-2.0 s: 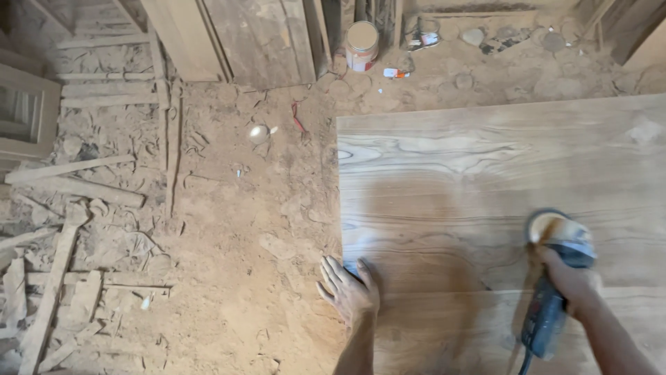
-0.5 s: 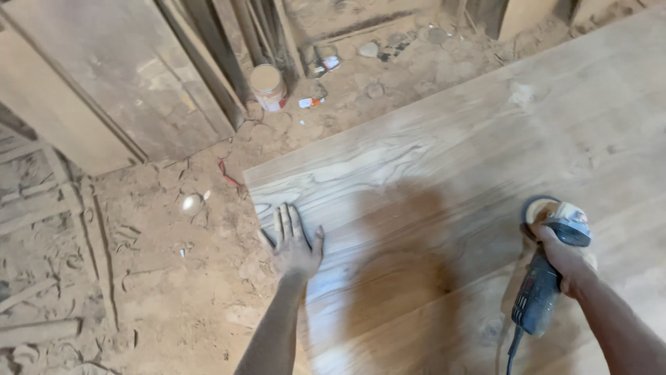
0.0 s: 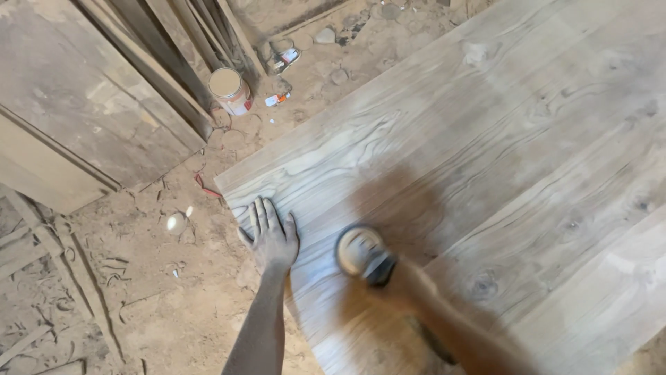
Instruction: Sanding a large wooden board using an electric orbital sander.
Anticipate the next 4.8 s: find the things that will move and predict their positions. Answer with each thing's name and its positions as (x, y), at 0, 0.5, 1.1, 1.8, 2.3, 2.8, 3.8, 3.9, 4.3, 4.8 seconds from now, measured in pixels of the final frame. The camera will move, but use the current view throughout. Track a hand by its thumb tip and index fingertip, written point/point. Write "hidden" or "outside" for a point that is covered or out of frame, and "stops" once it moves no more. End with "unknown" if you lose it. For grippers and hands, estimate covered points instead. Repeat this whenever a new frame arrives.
corded electric disc sander: (391, 285) (498, 256) (474, 267) (477, 286) (550, 241) (429, 318) (482, 289) (506, 279) (533, 275) (393, 373)
left hand: (289, 216)/(263, 199) (293, 216)/(260, 200) (297, 210)/(263, 192) (302, 206)/(267, 189) (307, 208)/(271, 191) (308, 206)/(271, 187) (307, 206)/(271, 186) (307, 206)/(271, 186) (314, 206)/(277, 185) (321, 198)/(285, 178)
right hand: (368, 288)/(387, 271) (467, 242)/(480, 228) (450, 255)/(463, 241) (447, 284)/(465, 271) (525, 214)/(530, 222) (404, 316)/(440, 283) (457, 270)/(482, 258) (477, 257)/(491, 259) (514, 251)/(517, 252) outside/(399, 354)

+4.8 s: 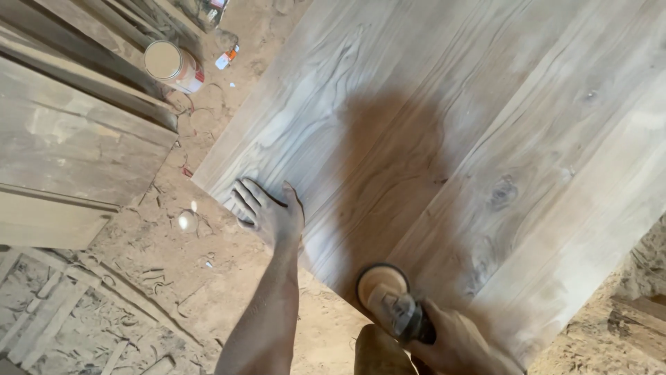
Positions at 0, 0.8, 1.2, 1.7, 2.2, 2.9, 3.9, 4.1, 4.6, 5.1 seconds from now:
corded electric disc sander: (412, 323) (498, 259) (565, 190) (474, 277) (443, 354) (579, 204) (463, 366) (494, 342) (595, 241) (584, 242)
left hand: (285, 184)/(240, 179) (286, 185)/(242, 180) (287, 186)/(242, 181) (293, 176)/(249, 170) (297, 172)/(252, 166) (295, 175)/(250, 171) (296, 173)/(249, 169) (294, 174)/(247, 169) stops
right hand: (403, 338)/(414, 302) (470, 264)/(487, 228) (536, 178)/(552, 181) (455, 290)/(484, 248) (424, 371)/(447, 331) (547, 187)/(561, 185) outside/(466, 341) (470, 355)/(488, 309) (556, 226)/(572, 218) (549, 224)/(563, 218)

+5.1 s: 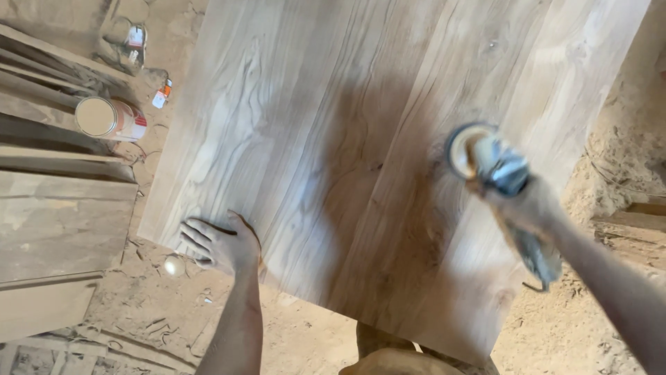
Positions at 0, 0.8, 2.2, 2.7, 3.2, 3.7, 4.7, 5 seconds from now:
corded electric disc sander: (512, 198) (446, 371) (516, 218) (463, 373) (505, 248) (437, 362) (581, 152) (532, 230)
left hand: (231, 211)/(185, 220) (230, 207)/(184, 216) (231, 214)/(188, 223) (238, 213)/(186, 218) (327, 228)/(288, 215) (330, 219)/(294, 202) (322, 222)/(287, 207) (326, 218)/(292, 202)
right hand: (474, 190)/(493, 177) outside/(444, 344) (484, 219)/(502, 188) outside/(461, 353) (479, 249)/(493, 228) outside/(440, 333) (550, 143)/(564, 144) (507, 232)/(521, 225)

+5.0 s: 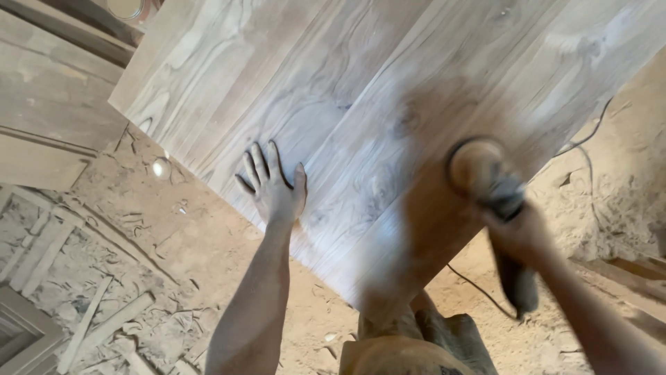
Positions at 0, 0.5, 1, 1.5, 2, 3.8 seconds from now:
corded electric disc sander: (503, 217) (399, 330) (510, 247) (423, 335) (456, 293) (530, 99)
left hand: (300, 166)/(268, 142) (301, 163)/(271, 140) (302, 164)/(272, 140) (305, 159)/(275, 134) (303, 160)/(273, 137) (430, 113)/(406, 119)
right hand: (477, 214)/(493, 212) (398, 361)/(414, 322) (479, 244)/(498, 245) (420, 362)/(438, 329) (451, 318)/(467, 286) (556, 100)/(556, 83)

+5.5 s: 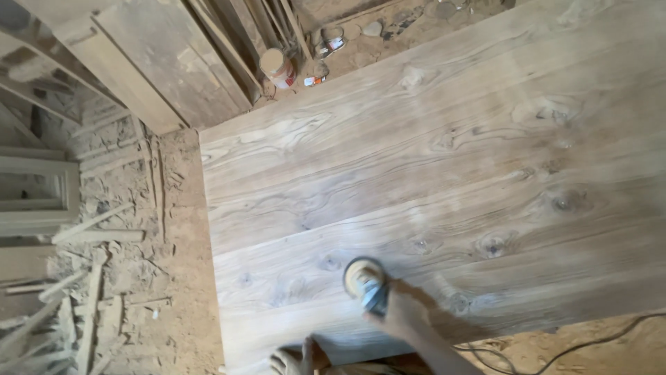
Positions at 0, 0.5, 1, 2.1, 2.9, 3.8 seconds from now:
corded electric disc sander: (376, 298) (561, 265) (374, 281) (524, 264) (352, 257) (578, 211)
left hand: (317, 354)/(274, 355) (338, 321)/(280, 312) (340, 325)/(287, 321) (386, 300)/(336, 248) (351, 291)/(313, 266) (434, 244)/(393, 199)
right hand: (366, 317)/(391, 293) (542, 235)/(550, 248) (348, 282)/(371, 258) (499, 247)/(524, 245) (339, 268)/(369, 233) (548, 190)/(575, 195)

